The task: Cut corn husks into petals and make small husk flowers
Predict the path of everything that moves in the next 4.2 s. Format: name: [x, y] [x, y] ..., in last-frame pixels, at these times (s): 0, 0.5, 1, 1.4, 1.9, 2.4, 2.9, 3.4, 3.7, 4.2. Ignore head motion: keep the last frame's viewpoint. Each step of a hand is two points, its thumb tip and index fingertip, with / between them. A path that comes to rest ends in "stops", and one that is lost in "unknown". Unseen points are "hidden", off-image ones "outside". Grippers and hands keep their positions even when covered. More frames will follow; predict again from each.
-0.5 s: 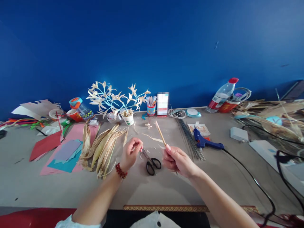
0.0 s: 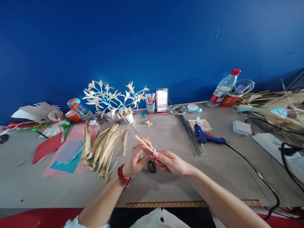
thin wooden stick: [153, 152] [155, 152] [167, 151] [153, 151] [165, 150] [173, 132] [173, 135] stops
black-handled scissors: [151, 162] [151, 162] [151, 162] [151, 162] [151, 162] [151, 162] [151, 162] [151, 162] [148, 160] [151, 150]
narrow pale corn husk strip: [153, 149] [151, 152] [156, 152] [158, 144] [155, 149] [149, 139] [147, 133] [148, 138] [130, 131] [127, 135]
left hand: [152, 155]/[153, 154] [151, 158]/[151, 153] [147, 152]/[147, 153] [150, 152]/[150, 152] [147, 149]/[146, 150] [143, 145]/[142, 146] [142, 144]/[141, 143] [149, 148]/[149, 149] [137, 139]/[138, 141] [133, 137]/[134, 137]
right hand: [155, 152]/[162, 164] [156, 151]/[164, 163] [166, 145]/[174, 161] [151, 153]/[156, 162] [165, 147]/[173, 163] [173, 132]/[171, 128] [147, 154]/[145, 148] [150, 149]/[151, 152] [150, 162]/[157, 159] [155, 154]/[157, 156]

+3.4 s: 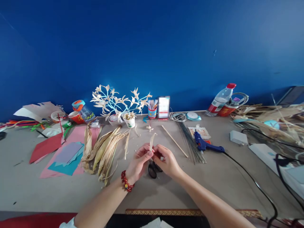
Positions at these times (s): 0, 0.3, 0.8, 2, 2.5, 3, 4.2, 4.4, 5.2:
black-handled scissors: [152, 167] [151, 164] [154, 154] [152, 155] [153, 155] [164, 146] [150, 156] stops
narrow pale corn husk strip: [152, 142] [134, 134] [132, 138] [129, 136] [130, 136] [141, 143] [141, 141] [145, 142] [145, 144]
left hand: [153, 152]/[152, 152] [141, 143]/[141, 144] [138, 140]/[138, 140] [138, 141]/[137, 142] [138, 141]/[138, 142] [152, 153]/[151, 155] [144, 146]/[145, 148] [145, 148]/[146, 150] [145, 148]/[146, 151]
right hand: [153, 153]/[154, 156] [152, 166]/[158, 164] [158, 158]/[159, 160] [152, 163]/[157, 162] [152, 162]/[160, 160] [157, 154]/[162, 150] [150, 162]/[154, 163] [148, 164]/[153, 164] [147, 165]/[154, 166]

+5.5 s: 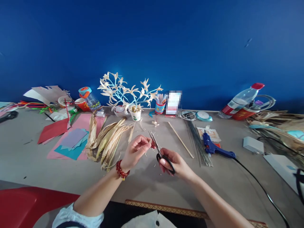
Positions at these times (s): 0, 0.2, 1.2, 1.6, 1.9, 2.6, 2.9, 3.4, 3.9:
black-handled scissors: [159, 153] [159, 154] [170, 148] [175, 147] [166, 147] [157, 156] [161, 151] [158, 154] [158, 153]
narrow pale corn husk strip: [149, 139] [147, 138] [153, 150] [158, 142] [147, 138] [143, 135] [143, 134] [146, 135] [148, 136]
left hand: [150, 144]/[148, 148] [150, 145]/[147, 147] [156, 151]/[156, 149] [159, 150]/[160, 153] [150, 144]/[150, 147] [144, 139]/[144, 141] [145, 137]/[145, 141] [150, 142]/[148, 147] [151, 144]/[149, 148]
right hand: [159, 161]/[162, 161] [161, 162]/[165, 161] [161, 157]/[167, 150] [163, 153]/[168, 148] [159, 154]/[164, 151] [160, 163]/[164, 157] [161, 156]/[165, 155] [158, 159]/[160, 158] [157, 161]/[161, 159]

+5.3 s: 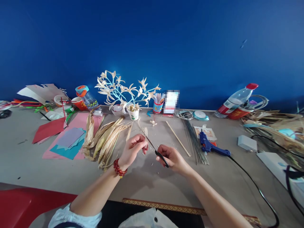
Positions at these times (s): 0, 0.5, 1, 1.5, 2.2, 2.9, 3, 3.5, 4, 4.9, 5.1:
black-handled scissors: [156, 151] [161, 147] [160, 147] [156, 148] [153, 151] stops
narrow pale corn husk strip: [145, 134] [150, 136] [158, 137] [147, 137] [143, 136] [142, 132] [142, 132] [142, 132] [141, 133] [142, 135] [142, 136]
left hand: [146, 142]/[145, 147] [151, 145]/[148, 148] [156, 152]/[154, 151] [146, 139]/[145, 142] [145, 139]/[145, 142] [144, 139]/[145, 141] [145, 139]/[145, 141] [147, 141]/[146, 143] [148, 142]/[147, 145] stops
right hand: [155, 158]/[161, 158] [158, 155]/[163, 152] [155, 157]/[161, 150] [157, 151]/[158, 155] [151, 158]/[157, 157] [152, 159]/[158, 158] [152, 160]/[158, 158] [153, 159]/[160, 157] stops

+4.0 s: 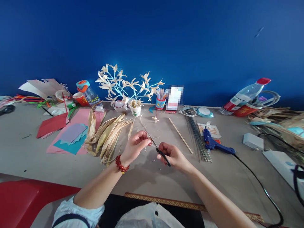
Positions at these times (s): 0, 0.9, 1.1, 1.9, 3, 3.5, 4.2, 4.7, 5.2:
black-handled scissors: [157, 148] [158, 148] [158, 148] [170, 142] [159, 148] [159, 149] [159, 149] [160, 150] [160, 147]
narrow pale corn husk strip: [144, 130] [145, 131] [145, 132] [156, 140] [150, 136] stops
left hand: [151, 139]/[149, 142] [151, 139]/[151, 141] [150, 140]/[149, 143] [157, 146]/[156, 146] [149, 136]/[151, 139] [148, 136]/[149, 139] stops
right hand: [155, 158]/[162, 155] [155, 158]/[163, 156] [155, 158]/[164, 156] [161, 150]/[167, 143] [158, 155]/[162, 154] [157, 156]/[162, 155] [157, 157]/[164, 155] [157, 158]/[166, 156] [158, 154]/[163, 154]

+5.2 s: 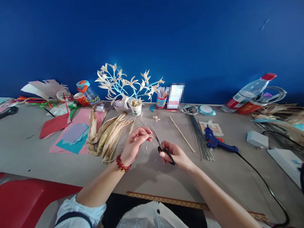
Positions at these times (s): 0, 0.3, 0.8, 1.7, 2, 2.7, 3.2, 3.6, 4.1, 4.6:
black-handled scissors: [161, 146] [165, 141] [164, 151] [165, 153] stops
narrow pale corn husk strip: [150, 136] [149, 137] [154, 139] [159, 145] [160, 144] [161, 144] [161, 145] stops
left hand: [148, 135]/[148, 138] [150, 136]/[148, 140] [155, 140]/[153, 141] [157, 147]/[158, 149] [155, 147]/[156, 150] [154, 143]/[156, 147] [154, 143]/[156, 147] [157, 146]/[159, 149] [156, 146]/[159, 149] [157, 145]/[157, 150]
right hand: [159, 154]/[164, 153] [162, 147]/[171, 147] [166, 151]/[168, 147] [162, 146]/[162, 148] [164, 149]/[164, 152] [169, 147]/[169, 149] stops

